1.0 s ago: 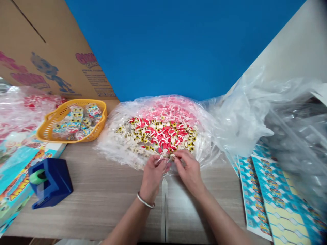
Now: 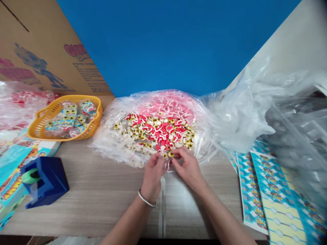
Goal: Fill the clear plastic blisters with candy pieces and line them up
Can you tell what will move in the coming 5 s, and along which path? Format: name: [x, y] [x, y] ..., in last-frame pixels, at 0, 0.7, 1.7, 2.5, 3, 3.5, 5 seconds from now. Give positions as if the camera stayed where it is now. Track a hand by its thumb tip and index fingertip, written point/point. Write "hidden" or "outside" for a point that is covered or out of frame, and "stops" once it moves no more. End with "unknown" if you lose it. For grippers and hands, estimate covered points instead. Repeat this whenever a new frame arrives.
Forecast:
clear plastic blister tray: [168, 162] [166, 161] [166, 172] [203, 193] [207, 193] [210, 194] [206, 197]
left hand: [168, 155]/[165, 154] [168, 155]/[166, 155] [163, 167]/[162, 163] [209, 191]/[199, 182] unknown
right hand: [175, 157]/[172, 154] [173, 151]/[170, 149] [166, 176]/[163, 179] [270, 152]/[263, 146] [220, 122]/[225, 112] [256, 120]/[254, 119] [249, 192]/[244, 183]

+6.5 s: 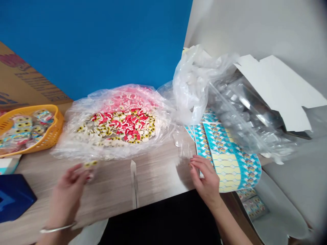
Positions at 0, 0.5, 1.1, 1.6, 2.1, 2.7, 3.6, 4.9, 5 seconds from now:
clear plastic blister tray: [88, 171] hidden hidden hidden [60, 184] stops
clear plastic blister tray: hidden hidden hidden hidden [169, 140] [138, 141] [139, 140] [140, 132] [141, 132]
right hand: [192, 167]/[189, 165] [208, 152]/[205, 150] [214, 133]/[217, 128] [214, 120]/[213, 118] [172, 151]/[168, 149] [147, 126]/[145, 127] [144, 135]/[141, 137] [149, 125]/[146, 124] [149, 124]/[149, 123]

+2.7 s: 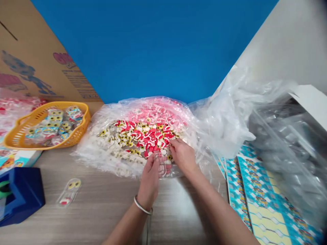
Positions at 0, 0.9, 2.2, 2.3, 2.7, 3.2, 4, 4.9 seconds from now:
clear plastic blister tray: [162, 165] [164, 163] [167, 156] [168, 155] [167, 156] [177, 178] [194, 194] [187, 194]
clear plastic blister lid: [219, 196] [219, 196] [219, 196] [219, 196] [219, 196] [219, 196] hidden [212, 180]
left hand: [161, 156]/[161, 154] [160, 153]/[164, 153] [167, 149]/[167, 146] [168, 149]/[168, 146] [165, 149]/[167, 146] [187, 180]/[184, 168] [205, 195]/[200, 186] [203, 197]/[193, 181]
right hand: [172, 147]/[170, 146] [168, 158]/[165, 159] [176, 147]/[173, 145] [177, 146]/[176, 145] [175, 160]/[171, 159] [191, 201]/[182, 198] [216, 200]/[215, 195] [227, 189]/[222, 181]

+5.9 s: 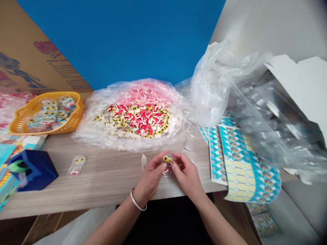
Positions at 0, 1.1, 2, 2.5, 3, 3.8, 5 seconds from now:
clear plastic blister tray: [167, 165] hidden [91, 160] stops
clear plastic blister tray: hidden hidden [240, 123] [150, 138] [145, 139] [147, 141] [148, 139]
right hand: [172, 163]/[171, 158] [230, 152]/[227, 150] [233, 126]/[231, 123] [159, 144]/[154, 143] [155, 129]/[155, 130] stops

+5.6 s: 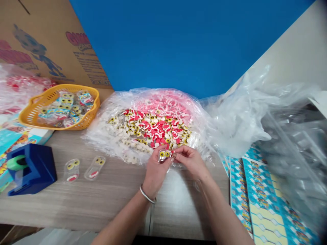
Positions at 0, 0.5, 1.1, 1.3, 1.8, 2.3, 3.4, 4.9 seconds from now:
clear plastic blister tray: [166, 156] [165, 157] [166, 158] [168, 158] [164, 156] [172, 164] [185, 190] [173, 195]
clear plastic blister lid: hidden hidden hidden hidden hidden hidden [210, 190] [174, 196]
red mouth-shaped candy: hidden hidden hidden hidden [178, 142] [185, 162] [183, 194] [173, 201]
left hand: [175, 157]/[168, 147] [170, 155]/[167, 152] [171, 155]/[168, 153] [172, 154]/[168, 153] [170, 151]/[165, 150] [176, 156]/[175, 154] [191, 180]/[190, 178] [178, 194]/[176, 181]
right hand: [172, 154]/[175, 154] [173, 154]/[175, 155] [172, 154]/[175, 155] [175, 154]/[177, 153] [183, 146]/[181, 143] [186, 163]/[188, 162] [213, 202]/[209, 199] [179, 198]/[177, 195]

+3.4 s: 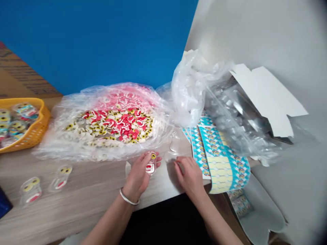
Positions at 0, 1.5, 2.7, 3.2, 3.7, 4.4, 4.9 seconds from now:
clear plastic blister tray: [151, 163] [143, 172] hidden [8, 231] stops
clear plastic blister lid: [172, 157] [143, 172] hidden hidden hidden hidden hidden
red mouth-shaped candy: [149, 167] [143, 177] hidden [4, 239] stops
left hand: [153, 153]/[154, 153] [144, 169]/[144, 161] [36, 194]/[31, 189] [64, 178]/[61, 176] [136, 164]/[135, 159] [182, 166]/[184, 163] [183, 149]/[182, 144]
right hand: [175, 165]/[172, 164] [148, 172]/[148, 171] [129, 183]/[129, 183] [130, 184]/[126, 186] [202, 152]/[198, 152] [201, 114]/[202, 113] [193, 141]/[187, 140]

